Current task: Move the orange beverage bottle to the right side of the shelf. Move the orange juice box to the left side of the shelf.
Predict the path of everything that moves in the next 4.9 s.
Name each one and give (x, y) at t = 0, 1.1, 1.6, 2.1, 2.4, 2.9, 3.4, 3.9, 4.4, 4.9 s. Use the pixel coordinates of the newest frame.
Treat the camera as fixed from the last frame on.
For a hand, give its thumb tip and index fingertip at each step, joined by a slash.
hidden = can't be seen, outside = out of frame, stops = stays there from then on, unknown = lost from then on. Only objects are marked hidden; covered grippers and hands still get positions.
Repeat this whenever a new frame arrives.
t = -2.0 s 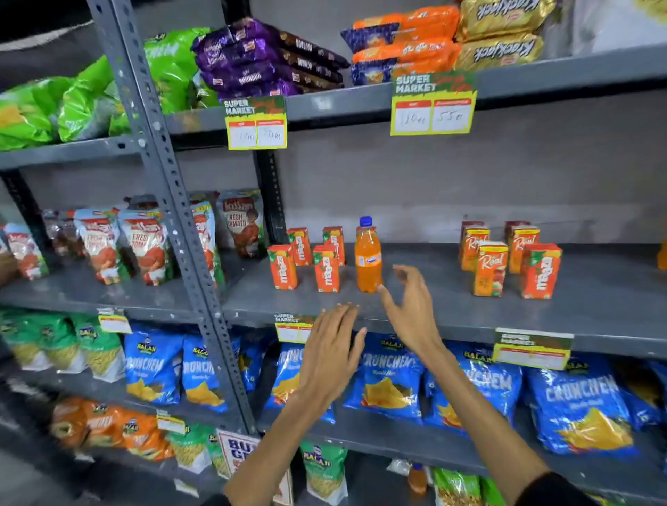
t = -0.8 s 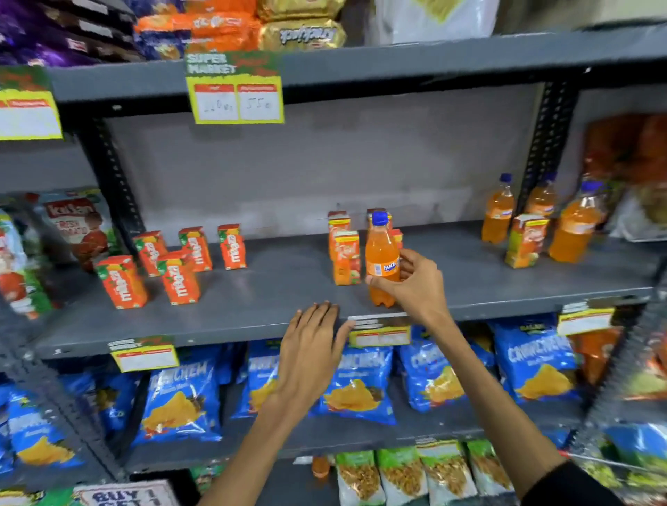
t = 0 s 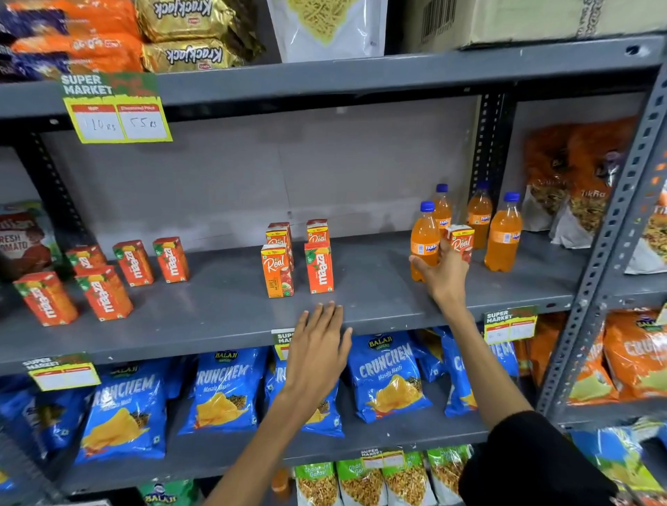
orange-red Maaza juice box: (319, 267) (322, 264) (242, 282) (159, 285) stops
orange Real juice box: (460, 243) (460, 243) (460, 243) (460, 243) (460, 243) (460, 243) (460, 243) (459, 247) (448, 266) (329, 268)
left hand: (347, 327)/(337, 305) (304, 332)/(295, 308) (213, 350)/(203, 328) (139, 356)/(135, 331) (138, 357)/(134, 333) (174, 355)/(170, 333) (326, 333)/(310, 309) (368, 326)/(351, 307) (362, 328)/(346, 307) (318, 332)/(302, 310)
right hand: (411, 259)/(427, 243) (307, 280)/(327, 270) (219, 298)/(243, 287) (137, 302)/(160, 292) (137, 299)/(167, 286) (192, 296)/(218, 281) (408, 272)/(419, 256) (446, 260)/(462, 252) (427, 280)/(456, 269) (312, 285)/(340, 274)

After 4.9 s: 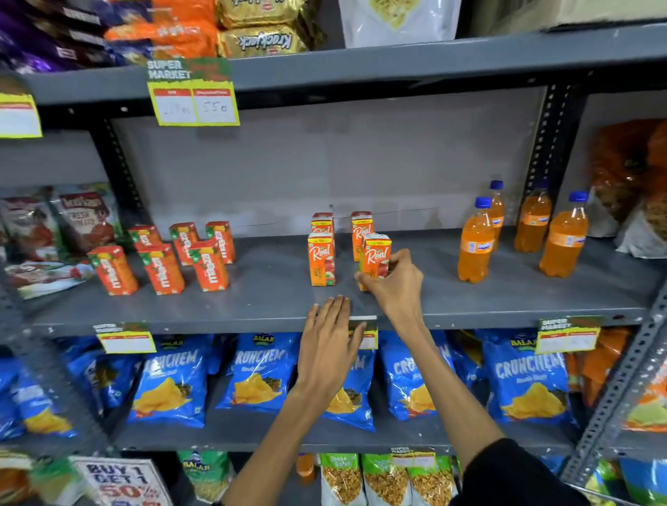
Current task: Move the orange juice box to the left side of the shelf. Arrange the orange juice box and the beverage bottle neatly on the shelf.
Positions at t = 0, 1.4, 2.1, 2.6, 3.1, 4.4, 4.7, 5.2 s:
left hand: (362, 323)/(345, 300) (158, 290)/(132, 275) (170, 283)/(153, 280) (172, 281)/(154, 284) (169, 279)/(128, 263) (334, 275)/(308, 271) (335, 274)/(308, 270) (393, 274)/(384, 276)
right hand: (356, 276)/(386, 267) (210, 283)/(229, 272) (190, 284)/(221, 275) (185, 285)/(218, 271) (194, 279)/(227, 267) (353, 277)/(379, 269) (352, 276)/(378, 268) (443, 271)/(448, 261)

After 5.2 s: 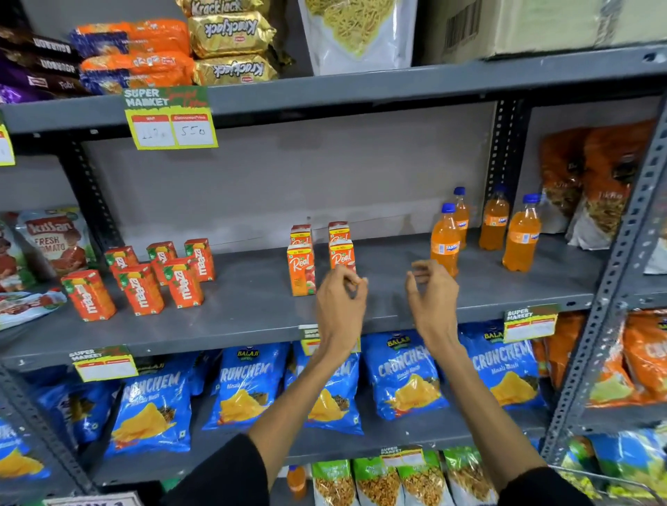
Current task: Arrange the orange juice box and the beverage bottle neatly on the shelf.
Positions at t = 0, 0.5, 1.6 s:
orange soda bottle with blue cap: (445, 242) (443, 239) (475, 238)
left hand: (371, 279)/(364, 281) (463, 265)/(435, 252) (495, 259)/(470, 243)
right hand: (417, 273)/(421, 263) (505, 258)/(551, 244) (510, 260)/(529, 246)

